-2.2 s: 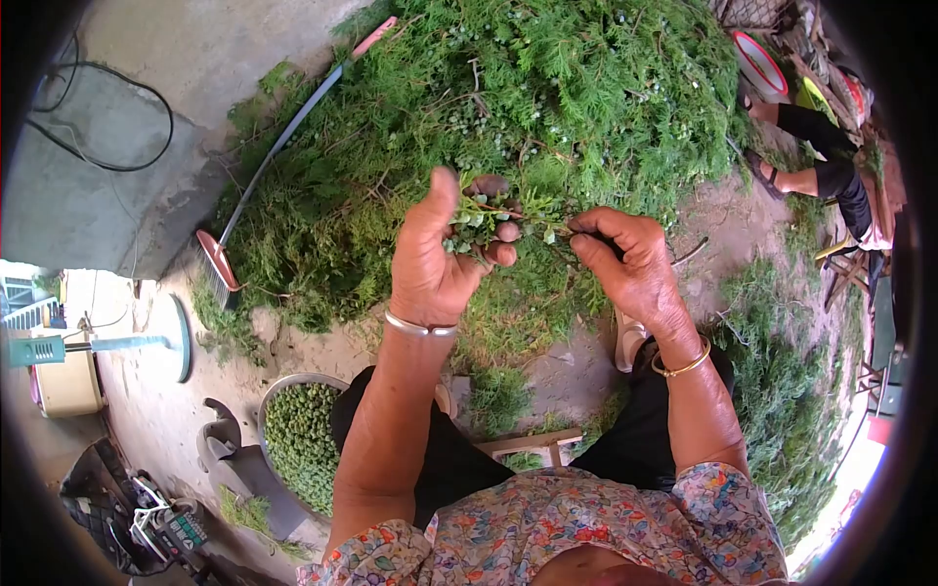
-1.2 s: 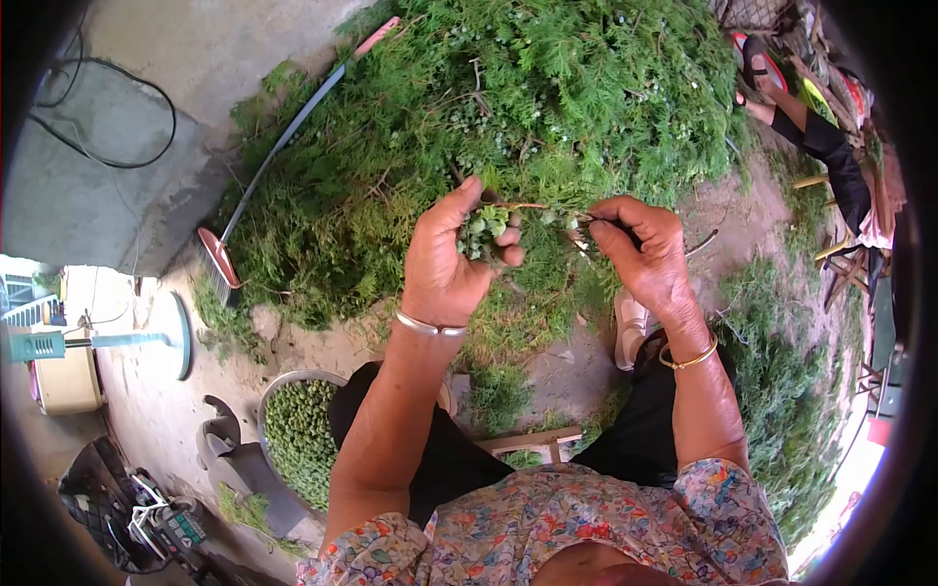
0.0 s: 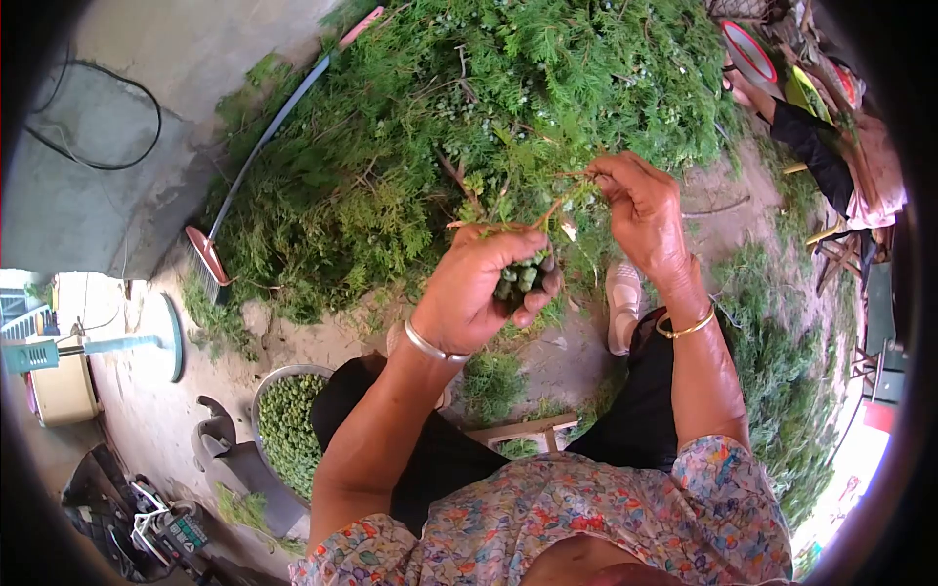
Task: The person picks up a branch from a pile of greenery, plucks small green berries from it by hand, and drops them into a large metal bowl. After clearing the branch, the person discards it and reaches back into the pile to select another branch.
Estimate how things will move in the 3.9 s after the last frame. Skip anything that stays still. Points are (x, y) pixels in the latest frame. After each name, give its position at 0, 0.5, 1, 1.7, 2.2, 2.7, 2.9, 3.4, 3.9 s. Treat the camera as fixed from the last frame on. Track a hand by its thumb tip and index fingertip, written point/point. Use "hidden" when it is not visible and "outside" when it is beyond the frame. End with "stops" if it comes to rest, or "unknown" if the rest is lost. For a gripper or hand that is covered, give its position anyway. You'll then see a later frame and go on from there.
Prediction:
small cypress sprig: (554, 209) (556, 296) (499, 401) (524, 342) (533, 354) (556, 363) (549, 366) (551, 436) (545, 381)
handful of green berries: (520, 277) (537, 399) (500, 488) (336, 538) hidden hidden hidden hidden hidden
left hand: (531, 233)/(547, 255) (540, 353)/(557, 375) (508, 467)/(514, 449) (315, 527)/(315, 513) (284, 494)/(270, 480) (273, 488)/(274, 484) (357, 516)/(349, 494) (486, 478)/(483, 468) (520, 522)/(526, 504)
right hand: (609, 184)/(601, 169) (590, 248)/(581, 241) (582, 370)/(553, 372) (596, 322)/(590, 315) (575, 382)/(556, 375) (592, 388)/(568, 386) (589, 391)/(568, 388) (587, 404)/(576, 402) (596, 392)/(588, 385)

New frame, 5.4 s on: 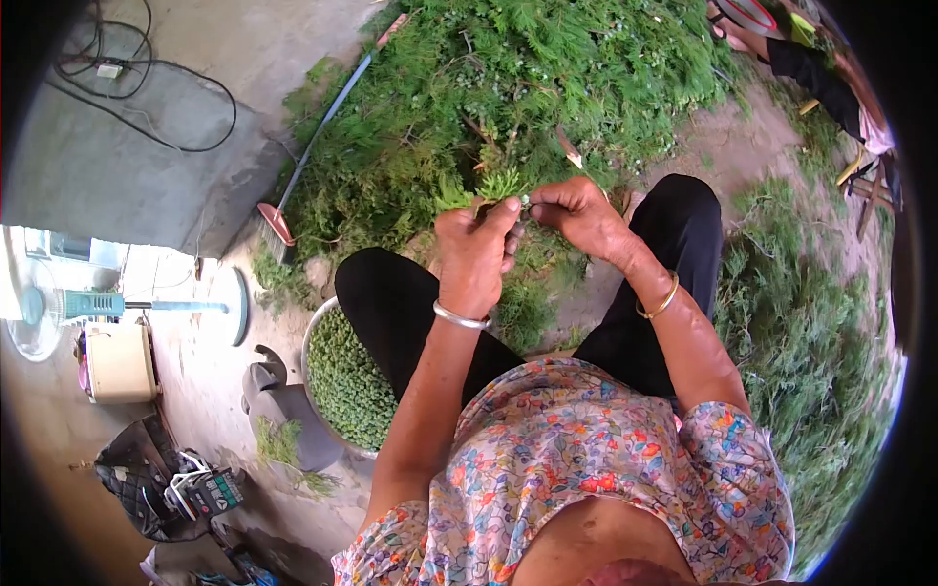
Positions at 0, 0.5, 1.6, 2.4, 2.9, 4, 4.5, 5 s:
small cypress sprig: (501, 195) (511, 165) (536, 142) (609, 155) (570, 173) hidden hidden hidden
handful of green berries: hidden (492, 268) (412, 274) hidden hidden hidden hidden hidden
left hand: (518, 203)/(512, 210) (484, 230)/(500, 243) (388, 254)/(415, 251) (317, 344)/(298, 336) (534, 280)/(534, 295) (474, 203)/(473, 206) (491, 165)/(483, 157) (493, 216)/(487, 201)
right hand: (536, 211)/(530, 210) (549, 180)/(547, 191) (571, 154)/(562, 160) (602, 142)/(594, 152) (570, 161)/(556, 165) (806, 329)/(800, 338) (540, 144)/(550, 140) (525, 179)/(530, 176)

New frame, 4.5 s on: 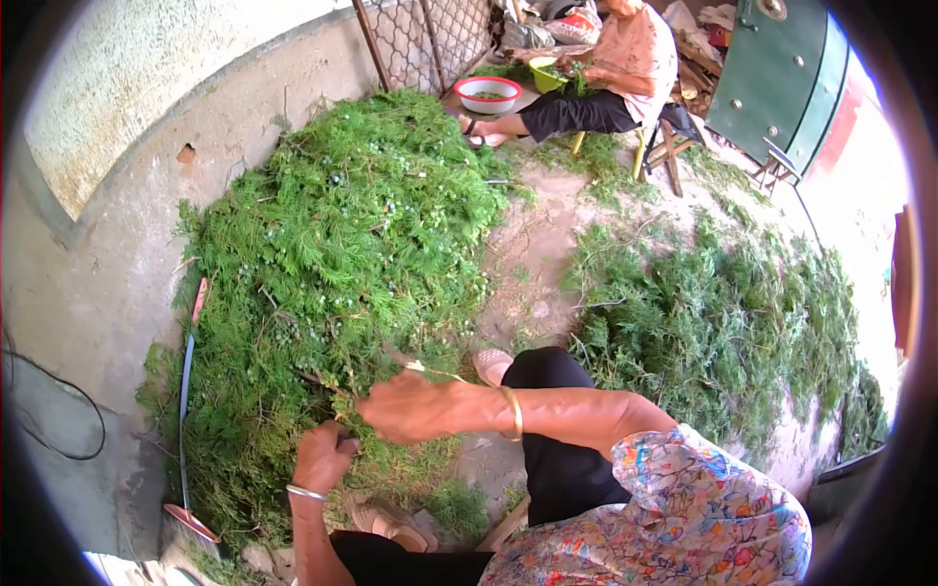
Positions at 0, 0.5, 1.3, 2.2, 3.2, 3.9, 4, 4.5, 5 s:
long cypress branch with berries: hidden hidden hidden (267, 419) (258, 409) (297, 361) (306, 361) (345, 363) (359, 328)
left hand: (355, 445)/(344, 440) (383, 475)/(369, 464) (386, 477)/(381, 472) (300, 440)/(287, 432) (263, 415)/(259, 424) (360, 404)/(357, 385) (368, 422)/(367, 396) (423, 454)/(425, 431) (361, 442)/(359, 424)
right hand: (387, 421)/(393, 411) (389, 439)/(392, 432) (406, 430)/(407, 421) (406, 433)/(392, 427) (406, 428)/(396, 423) (331, 328)/(346, 339) (345, 345)/(364, 331) (324, 341)/(341, 356) (336, 304)/(359, 321)

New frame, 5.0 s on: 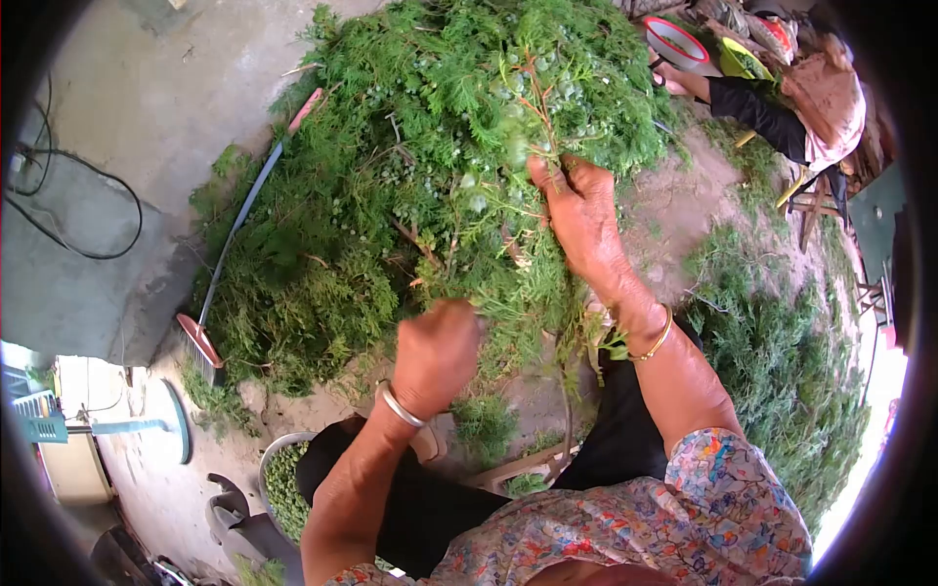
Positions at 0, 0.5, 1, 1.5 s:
long cypress branch with berries: (545, 205) (493, 194) (475, 210) (481, 211)
left hand: (471, 341)/(479, 319) (454, 263)/(473, 269) (418, 274)/(416, 260) (432, 278)/(427, 263)
right hand: (532, 164)/(547, 197) (520, 208)/(532, 209) (490, 235)/(511, 224) (498, 231)/(517, 219)

